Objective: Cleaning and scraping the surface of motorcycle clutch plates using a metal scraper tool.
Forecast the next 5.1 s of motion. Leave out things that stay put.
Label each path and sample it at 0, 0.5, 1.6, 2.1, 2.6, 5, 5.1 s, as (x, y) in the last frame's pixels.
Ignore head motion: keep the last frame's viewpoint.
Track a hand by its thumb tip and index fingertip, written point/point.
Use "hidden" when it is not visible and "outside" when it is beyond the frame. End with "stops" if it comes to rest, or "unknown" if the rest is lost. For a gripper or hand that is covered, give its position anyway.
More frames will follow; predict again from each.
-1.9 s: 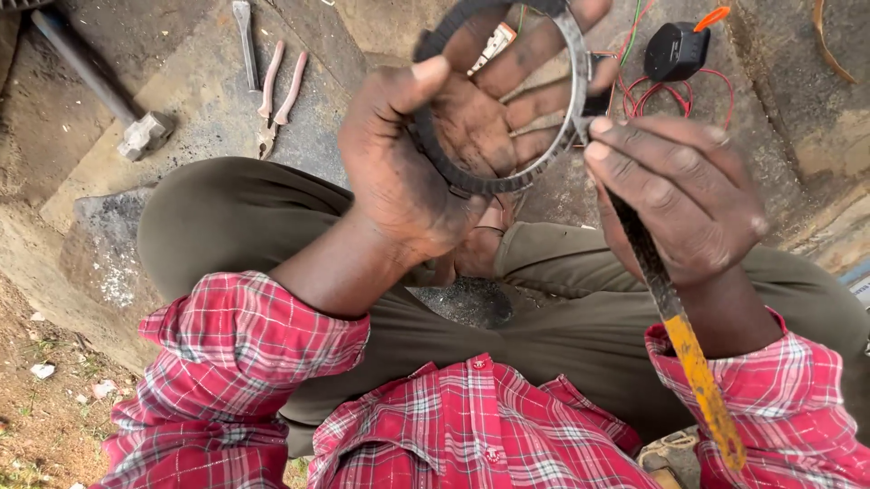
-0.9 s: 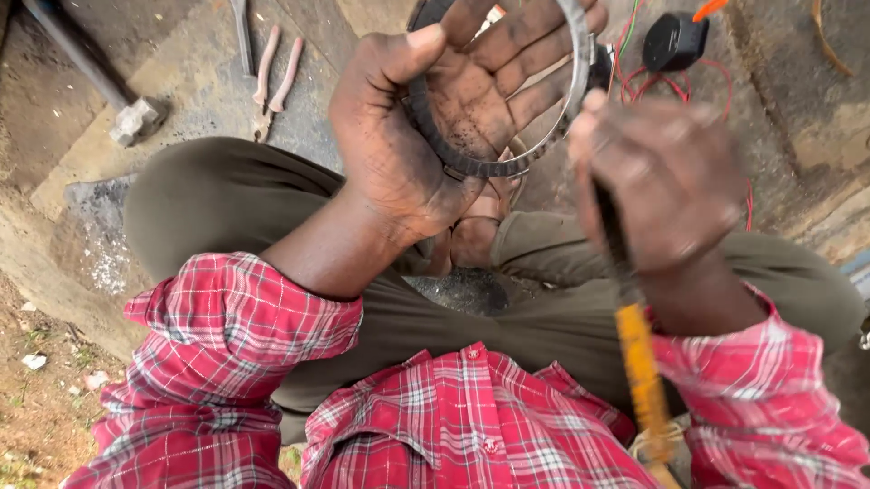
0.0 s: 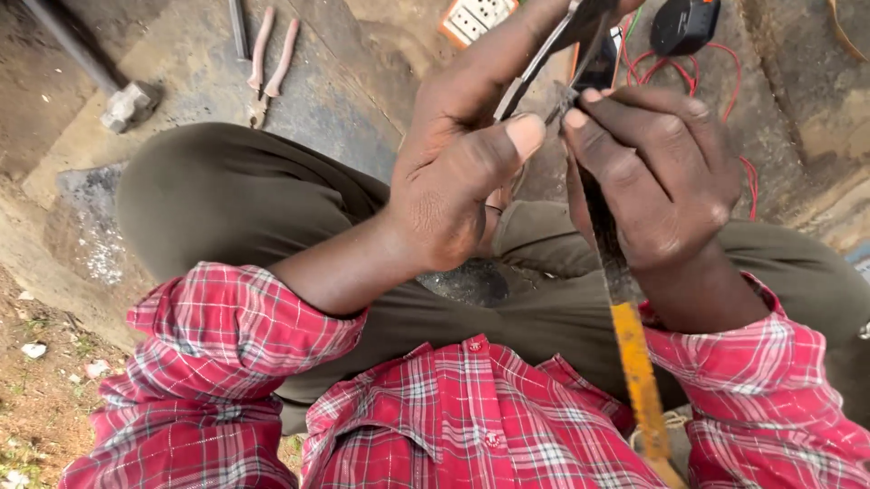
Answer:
hacksaw blade scraper with yellow end: (618, 285) (571, 322) (740, 247) (720, 201) (690, 211) (541, 108) (659, 120)
right hand: (563, 145)/(567, 122) (541, 176)/(545, 155) (620, 145)/(651, 130) (535, 125)/(543, 114) (521, 149)/(525, 139) (603, 188)/(607, 160) (693, 148)/(703, 133)

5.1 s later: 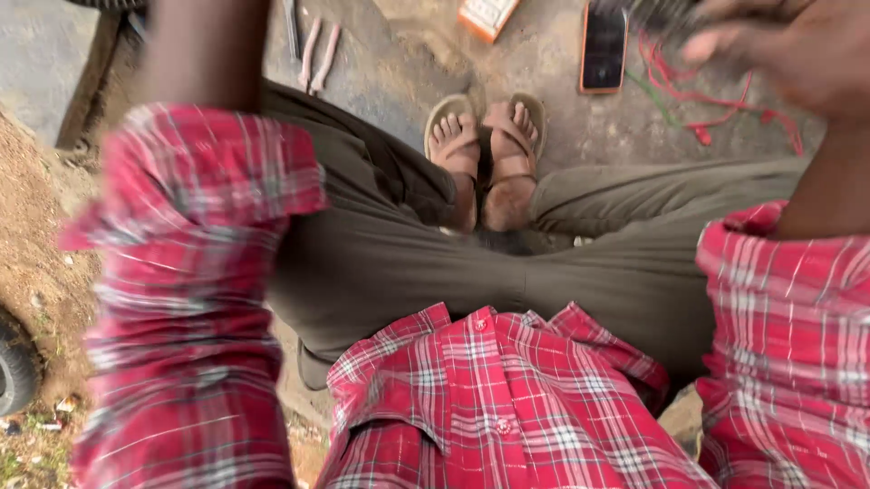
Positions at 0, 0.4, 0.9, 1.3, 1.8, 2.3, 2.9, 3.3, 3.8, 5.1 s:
hacksaw blade scraper with yellow end: (659, 16) outside outside (702, 68) (687, 80) (700, 31) (688, 16) (686, 15) outside (734, 34)
right hand: (699, 37)/(711, 21) (853, 10)/(827, 37) outside (571, 29)/(597, 6) (578, 23)/(594, 1) (580, 23)/(595, 13) (573, 24)/(582, 19) (575, 18)/(582, 18) (571, 5)/outside (623, 12)/(631, 1)

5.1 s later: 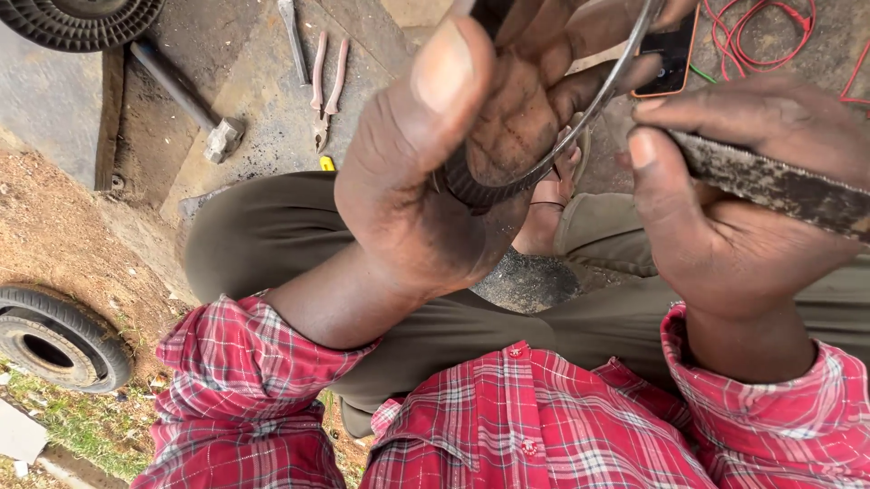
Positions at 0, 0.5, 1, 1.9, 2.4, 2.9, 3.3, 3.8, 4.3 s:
black and silver clutch plate ring: (551, 82) (611, 76) (627, 102) (596, 79) (568, 103) (578, 103) (564, 98) (551, 116) (554, 126)
hacksaw blade scraper with yellow end: (802, 193) (795, 196) (789, 198) (826, 176) (835, 178) (839, 191) (840, 197) (826, 236) (815, 257)
left hand: (379, 46)/outside (465, 121)/(529, 38) (454, 105)/(502, 36) (507, 129)/(576, 8) (490, 123)/(559, 46) (513, 150)/(567, 34) (485, 132)/(547, 32) (492, 155)/(563, 23) (477, 151)/(544, 40)

